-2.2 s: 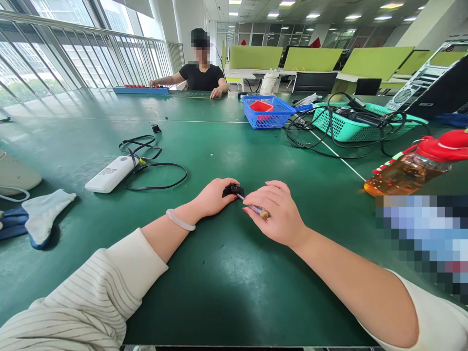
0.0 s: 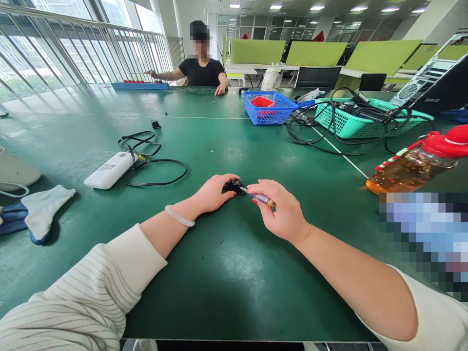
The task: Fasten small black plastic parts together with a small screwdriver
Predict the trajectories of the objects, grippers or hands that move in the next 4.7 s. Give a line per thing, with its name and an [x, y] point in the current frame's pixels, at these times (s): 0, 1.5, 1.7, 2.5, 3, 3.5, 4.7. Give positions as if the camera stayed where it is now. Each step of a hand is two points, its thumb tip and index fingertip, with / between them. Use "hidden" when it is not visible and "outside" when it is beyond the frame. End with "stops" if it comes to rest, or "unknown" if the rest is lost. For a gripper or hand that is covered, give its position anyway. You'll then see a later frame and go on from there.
small clear-handled screwdriver: [260, 197] [266, 180] [269, 178] [262, 196] [244, 212] [250, 208] [277, 176]
right hand: [260, 198]/[248, 191] [266, 177]/[275, 175] [271, 174]/[277, 175] [259, 198]/[257, 197] [251, 216]/[241, 224] [249, 209]/[245, 214] [278, 170]/[279, 172]

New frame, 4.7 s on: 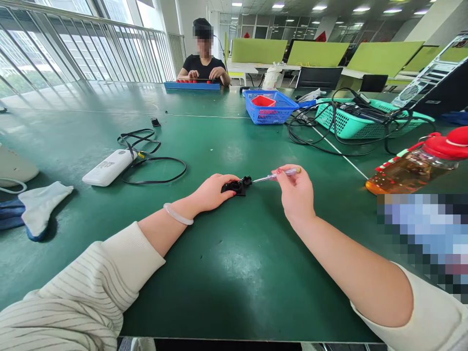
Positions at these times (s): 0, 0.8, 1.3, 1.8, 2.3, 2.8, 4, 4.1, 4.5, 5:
small clear-handled screwdriver: [276, 175] [269, 181] [265, 186] [267, 186] [255, 194] [257, 190] [258, 185] [259, 184] [284, 169] [279, 172]
left hand: [235, 192]/[241, 182] [237, 198]/[243, 183] [237, 198]/[242, 183] [237, 198]/[242, 183] [238, 199]/[242, 183] [237, 198]/[242, 183] [236, 196]/[243, 181] [236, 196]/[244, 181] [233, 185]/[240, 171] [223, 184]/[228, 177]
right hand: [277, 169]/[279, 171] [266, 179]/[265, 179] [263, 185]/[260, 181] [261, 190]/[265, 176] [254, 197]/[249, 185] [253, 192]/[253, 181] [257, 186]/[257, 182] [257, 186]/[257, 181] [290, 167]/[294, 165] [282, 167]/[286, 166]

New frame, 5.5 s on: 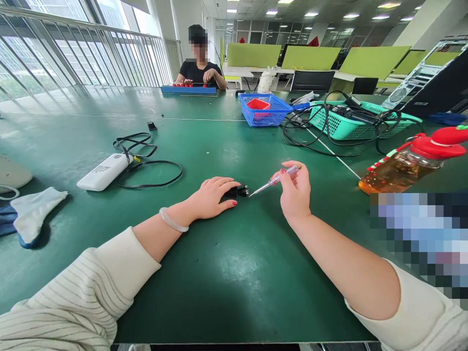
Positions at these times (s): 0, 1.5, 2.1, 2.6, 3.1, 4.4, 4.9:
black plastic housing: [230, 194] [236, 197] [222, 216] [120, 229] [109, 229] [103, 236] [111, 235]
left hand: [236, 201]/[241, 186] [243, 206]/[245, 191] [232, 223]/[234, 215] [134, 229]/[139, 219] [98, 222]/[108, 215] [98, 237]/[107, 214] [113, 238]/[120, 215]

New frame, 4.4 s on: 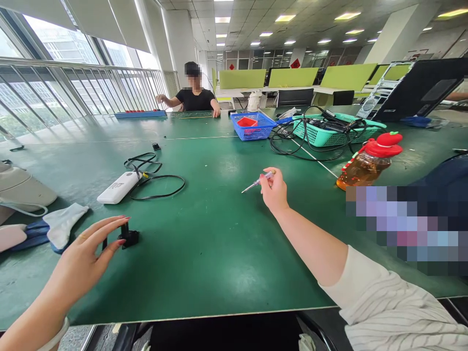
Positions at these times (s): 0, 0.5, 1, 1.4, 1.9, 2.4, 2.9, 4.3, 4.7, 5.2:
small clear-handled screwdriver: [257, 182] [256, 183] [253, 190] [252, 196] [254, 192] [251, 205] [254, 200] [253, 199] [250, 202] [250, 203]
black plastic housing: [125, 237] [130, 238] [219, 202] [233, 199] stops
left hand: [122, 237]/[127, 219] [132, 239]/[136, 222] [221, 205]/[223, 192] [235, 204]/[237, 187] [234, 204]/[232, 193] stops
right hand: [260, 174]/[263, 172] [259, 175]/[262, 173] [251, 187]/[255, 188] [245, 193]/[251, 198] [248, 187]/[246, 195] [242, 202]/[245, 210] [246, 195]/[248, 205] [247, 193]/[248, 203] [244, 197]/[246, 206] [244, 198]/[247, 207]

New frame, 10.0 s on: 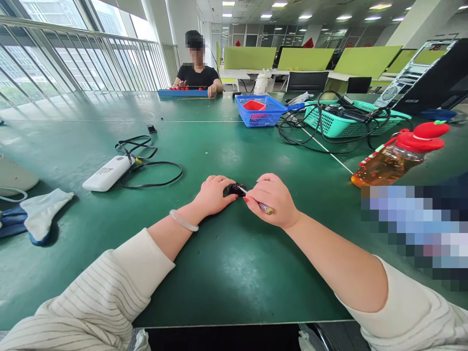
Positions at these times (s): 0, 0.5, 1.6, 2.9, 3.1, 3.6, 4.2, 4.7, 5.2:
small clear-handled screwdriver: [257, 202] [256, 201] [258, 198] [256, 197] [257, 197] [257, 197] [262, 190] [262, 193] [257, 197]
right hand: [247, 196]/[249, 204] [249, 197]/[250, 204] [252, 193]/[253, 203] [248, 191]/[252, 201] [248, 191]/[252, 201] [249, 191]/[252, 201] [255, 184]/[255, 194] [255, 185]/[255, 198] [248, 191]/[250, 200]

